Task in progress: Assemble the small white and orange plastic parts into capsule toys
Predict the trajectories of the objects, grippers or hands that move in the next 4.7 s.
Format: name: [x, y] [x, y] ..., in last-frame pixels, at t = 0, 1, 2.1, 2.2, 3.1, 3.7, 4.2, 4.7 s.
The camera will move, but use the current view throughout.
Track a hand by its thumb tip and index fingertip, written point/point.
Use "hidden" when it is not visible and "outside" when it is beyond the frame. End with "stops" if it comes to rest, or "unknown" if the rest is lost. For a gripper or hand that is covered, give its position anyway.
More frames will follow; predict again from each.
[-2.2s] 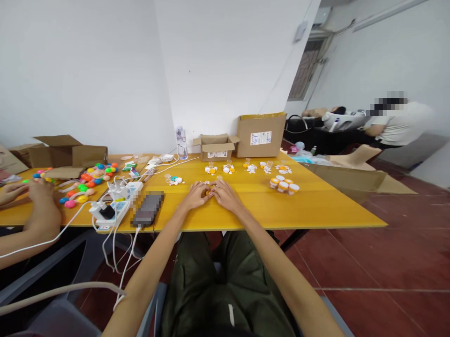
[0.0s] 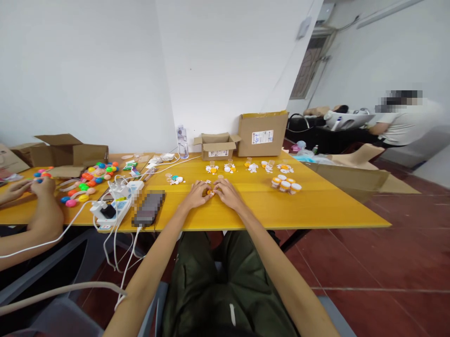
left hand: [212, 195]/[212, 194] [212, 194]/[210, 193] [212, 195]/[211, 194] [212, 195]/[211, 194] [212, 195]/[212, 194] [196, 187]/[201, 184] [194, 190]/[197, 190] [196, 190]/[199, 191]

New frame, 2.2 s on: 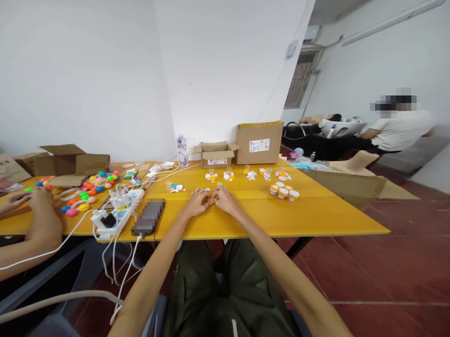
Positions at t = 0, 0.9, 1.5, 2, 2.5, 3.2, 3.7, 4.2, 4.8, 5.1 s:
left hand: [212, 202]/[211, 202] [212, 202]/[212, 202] [197, 194]/[201, 192] [195, 198]/[197, 198] [197, 198]/[200, 199] [199, 198]/[205, 197] stops

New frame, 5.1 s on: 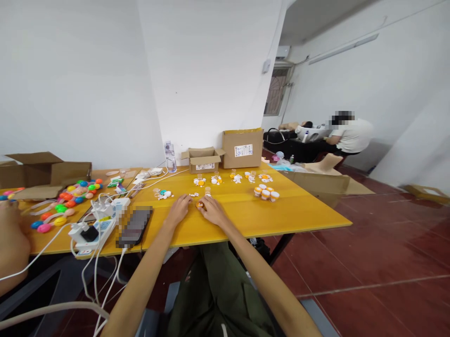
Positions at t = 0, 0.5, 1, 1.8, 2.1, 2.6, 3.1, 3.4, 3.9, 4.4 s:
left hand: [185, 204]/[193, 204] [186, 203]/[192, 203] [186, 204]/[193, 203] [190, 202]/[195, 203] [192, 203]/[196, 204] [190, 205]/[196, 203] [196, 204]/[198, 205] [198, 207]/[198, 207] [198, 207]/[197, 207] [201, 209]/[197, 207]

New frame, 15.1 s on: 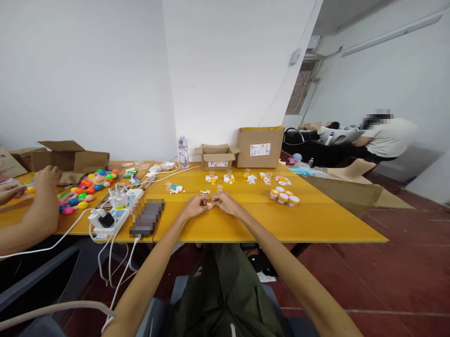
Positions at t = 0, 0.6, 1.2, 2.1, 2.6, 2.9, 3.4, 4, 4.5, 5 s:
left hand: [212, 207]/[210, 206] [212, 207]/[209, 207] [211, 208]/[205, 208] [212, 208]/[205, 208] [212, 207]/[206, 208] [212, 207]/[206, 208] [212, 207]/[207, 208] [212, 209]/[212, 201] [207, 207]/[208, 196] [197, 200]/[205, 196]
right hand: [211, 204]/[209, 207] [211, 203]/[209, 206] [209, 204]/[207, 207] [208, 204]/[206, 207] [209, 202]/[207, 204] [210, 203]/[208, 205] [209, 202]/[209, 206] [212, 199]/[211, 202] [217, 199]/[212, 199] [220, 199]/[213, 198]

